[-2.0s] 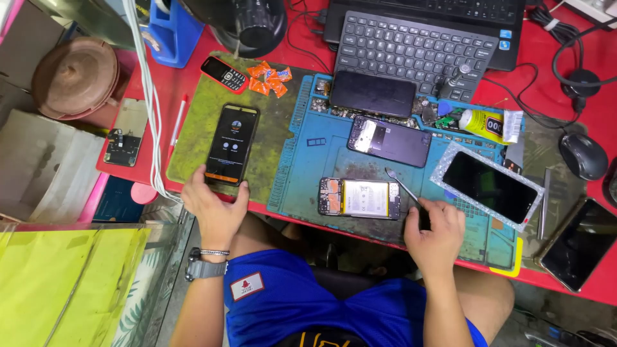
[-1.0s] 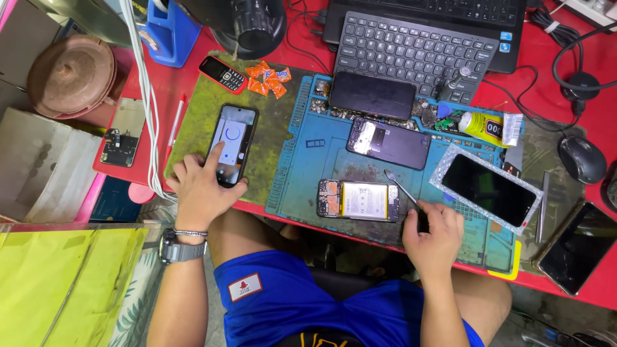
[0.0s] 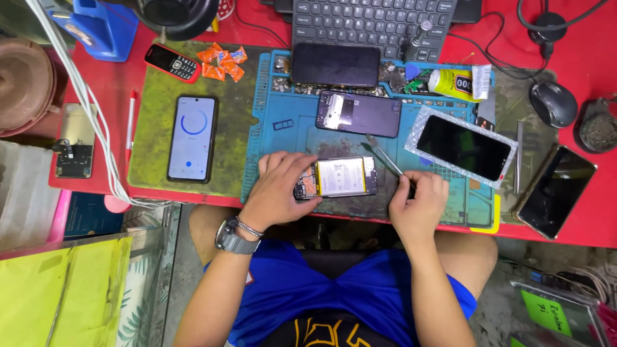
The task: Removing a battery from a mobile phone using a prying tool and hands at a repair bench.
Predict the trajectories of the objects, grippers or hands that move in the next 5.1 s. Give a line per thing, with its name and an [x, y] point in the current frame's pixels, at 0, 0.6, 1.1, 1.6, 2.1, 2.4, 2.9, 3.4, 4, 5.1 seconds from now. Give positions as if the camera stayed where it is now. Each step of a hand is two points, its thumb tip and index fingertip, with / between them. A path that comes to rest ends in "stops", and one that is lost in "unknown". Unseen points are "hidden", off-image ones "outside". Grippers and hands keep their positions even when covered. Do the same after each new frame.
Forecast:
long metal prying spatula: [391, 164] [386, 165] [398, 169] [399, 217] [401, 216] [388, 222] [368, 233] [389, 230] [383, 225] [373, 237]
left hand: [318, 202]/[317, 156] [322, 201]/[315, 159] [325, 197]/[317, 158] [345, 197]/[339, 157] [346, 196]/[340, 156] [347, 196]/[341, 156] [347, 198]/[340, 161] [346, 197]/[342, 156] [348, 197]/[343, 155] [344, 201]/[340, 169]
right hand: [407, 176]/[407, 177] [401, 175]/[401, 174] [408, 178]/[406, 176] [418, 233]/[406, 221] [415, 235]/[409, 218] [394, 236]/[394, 242] [367, 243]/[366, 237] [393, 241]/[387, 232] [385, 237]/[376, 234] [372, 249]/[368, 242]

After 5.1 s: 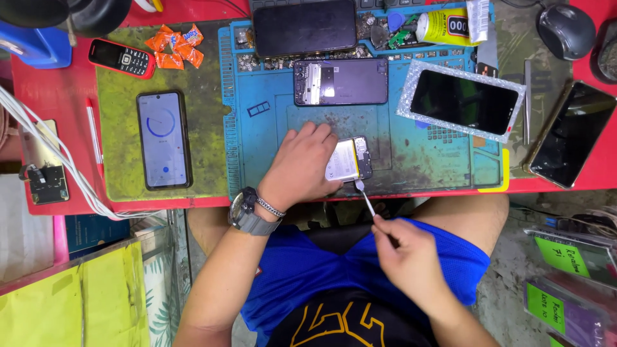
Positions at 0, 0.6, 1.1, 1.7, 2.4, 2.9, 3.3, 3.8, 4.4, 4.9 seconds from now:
opened phone chassis: [334, 162] [334, 162] [334, 162] [337, 163] [336, 162] [336, 162] [340, 145] [316, 142] [310, 148] [309, 151]
silver phone battery with yellow edges: [338, 161] [339, 161] [339, 161] [341, 162] [340, 161] [340, 160] [336, 147] [313, 147] [307, 151] [305, 155]
long metal prying spatula: [375, 218] [373, 217] [373, 215] [370, 211] [367, 208] [372, 211] [396, 206] [424, 162] [417, 147] [417, 147]
left hand: [339, 183]/[330, 150] [339, 185]/[334, 141] [339, 185]/[334, 141] [341, 186]/[334, 144] [341, 186]/[334, 143] [340, 185]/[334, 143] [352, 173]/[326, 113] [339, 152]/[295, 119] [334, 158]/[292, 129] [333, 163]/[293, 135]
right hand: [375, 230]/[371, 223] [370, 222]/[369, 222] [370, 221]/[368, 221] [366, 213]/[365, 218] [362, 208]/[362, 215] [367, 213]/[365, 212] [401, 230]/[396, 197] [405, 160]/[403, 154] [384, 149]/[396, 149] [383, 153]/[394, 151]

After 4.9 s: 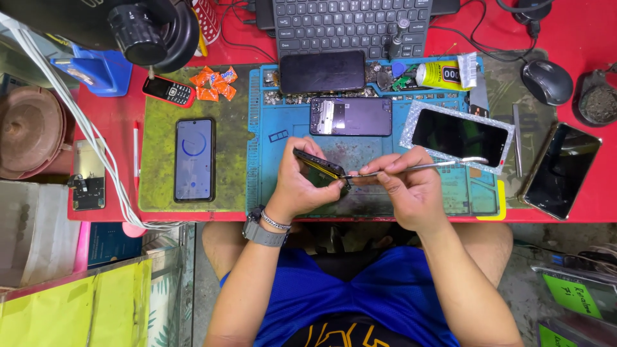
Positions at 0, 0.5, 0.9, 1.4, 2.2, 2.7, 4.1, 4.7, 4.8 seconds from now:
opened phone chassis: [321, 170] [320, 170] [321, 171] [322, 169] [324, 166] [332, 153] [347, 152] [348, 156] [348, 158]
silver phone battery with yellow edges: [317, 173] [316, 174] [318, 175] [319, 173] [321, 169] [329, 158] [340, 159] [343, 163] [343, 166]
long metal prying spatula: [413, 168] [412, 173] [414, 170] [414, 167] [412, 161] [420, 171] [427, 158] [430, 184] [432, 181]
left hand: [341, 181]/[308, 155] [340, 183]/[309, 157] [340, 183]/[312, 157] [338, 185]/[311, 155] [343, 183]/[320, 145] [353, 172]/[331, 129] [364, 166]/[322, 131] [367, 172]/[327, 142] [367, 174]/[327, 145]
right hand: [384, 172]/[393, 171] [377, 175]/[386, 177] [380, 174]/[390, 174] [381, 175]/[392, 173] [382, 168]/[393, 166] [391, 167]/[400, 167] [402, 159]/[413, 157] [393, 177]/[404, 179] [397, 176]/[406, 177]

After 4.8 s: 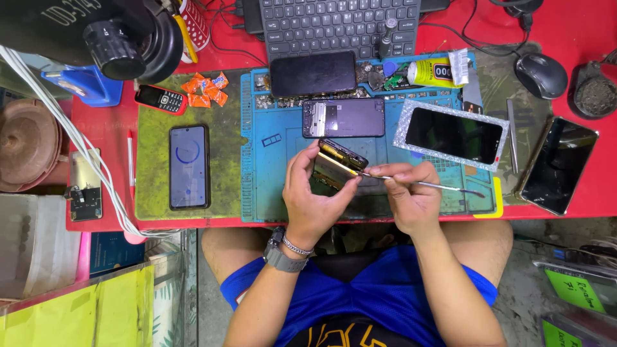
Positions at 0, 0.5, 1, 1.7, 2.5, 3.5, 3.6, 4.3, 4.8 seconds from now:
opened phone chassis: [338, 163] [338, 162] [337, 163] [338, 163] [394, 184] [374, 192] [373, 191] [366, 191] [355, 192]
silver phone battery with yellow edges: [334, 171] [332, 172] [330, 174] [322, 172] [377, 177] [341, 185] [330, 185] [324, 144] [308, 157]
long metal prying spatula: [422, 184] [416, 174] [411, 166] [451, 171] [516, 159] [509, 167] stops
left hand: [358, 178]/[316, 150] [356, 181]/[314, 154] [355, 182]/[314, 157] [350, 184]/[305, 153] [381, 200]/[382, 159] [336, 207]/[348, 162] [329, 207]/[340, 161] [331, 162]/[328, 122] [289, 133]/[316, 138]
right hand: [388, 179]/[398, 180] [389, 175]/[399, 174] [388, 170]/[398, 168] [426, 187]/[428, 177] [507, 177]/[524, 172] [378, 213]/[387, 163] [378, 212]/[387, 163] [376, 212]/[383, 166] [374, 212]/[381, 169]

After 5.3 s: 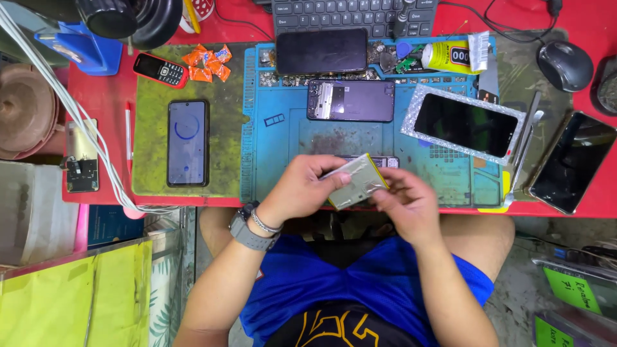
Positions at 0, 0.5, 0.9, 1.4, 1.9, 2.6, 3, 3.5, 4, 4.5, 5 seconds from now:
opened phone chassis: [376, 164] [376, 164] [365, 176] [406, 167] [422, 172] stops
silver phone battery with yellow edges: [355, 181] [339, 183] [303, 157] [322, 158] [324, 150] stops
left hand: [349, 175]/[357, 164] [317, 180]/[320, 173] [286, 148]/[291, 140] [317, 186]/[312, 141] [317, 180]/[314, 132] [311, 179]/[317, 121] [309, 182]/[321, 126] [308, 181]/[320, 134] [264, 98]/[269, 87] outside outside
right hand: [374, 194]/[380, 171] [344, 216]/[352, 194] [374, 196]/[382, 158] [392, 199]/[405, 168] [332, 173]/[336, 159] [335, 175]/[339, 148] [337, 177]/[334, 141] [336, 177]/[336, 140] [343, 181]/[338, 180] [346, 178]/[343, 173] [345, 176]/[344, 173]

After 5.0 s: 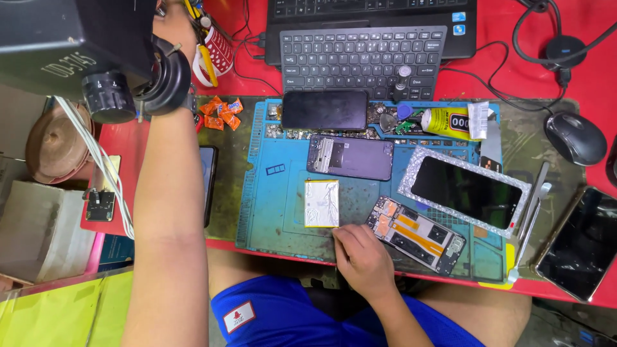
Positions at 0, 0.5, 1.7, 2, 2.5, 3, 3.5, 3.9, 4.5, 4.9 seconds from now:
opened phone chassis: [416, 236] [416, 236] [416, 236] [416, 236] [410, 231] [428, 243] [441, 245] stops
short silver metal rod tool: hidden [218, 60] [324, 209] [316, 214] [409, 230] [408, 235] [321, 220] [320, 203] stops
left hand: outside [182, 84]/[184, 85] [325, 232]/[320, 193] [315, 235]/[308, 200] [316, 234]/[310, 199] [318, 237]/[310, 205] [315, 226]/[310, 208] [313, 206]/[311, 204] [313, 208]/[314, 209] [314, 203]/[313, 205]
right hand: [337, 235]/[336, 232] [339, 239]/[335, 240] [340, 209]/[334, 208] [331, 212]/[325, 211] [407, 261]/[418, 216] [402, 262]/[413, 221] [340, 222]/[331, 224] [338, 208]/[330, 208] [342, 212]/[332, 211] [341, 205]/[334, 205]

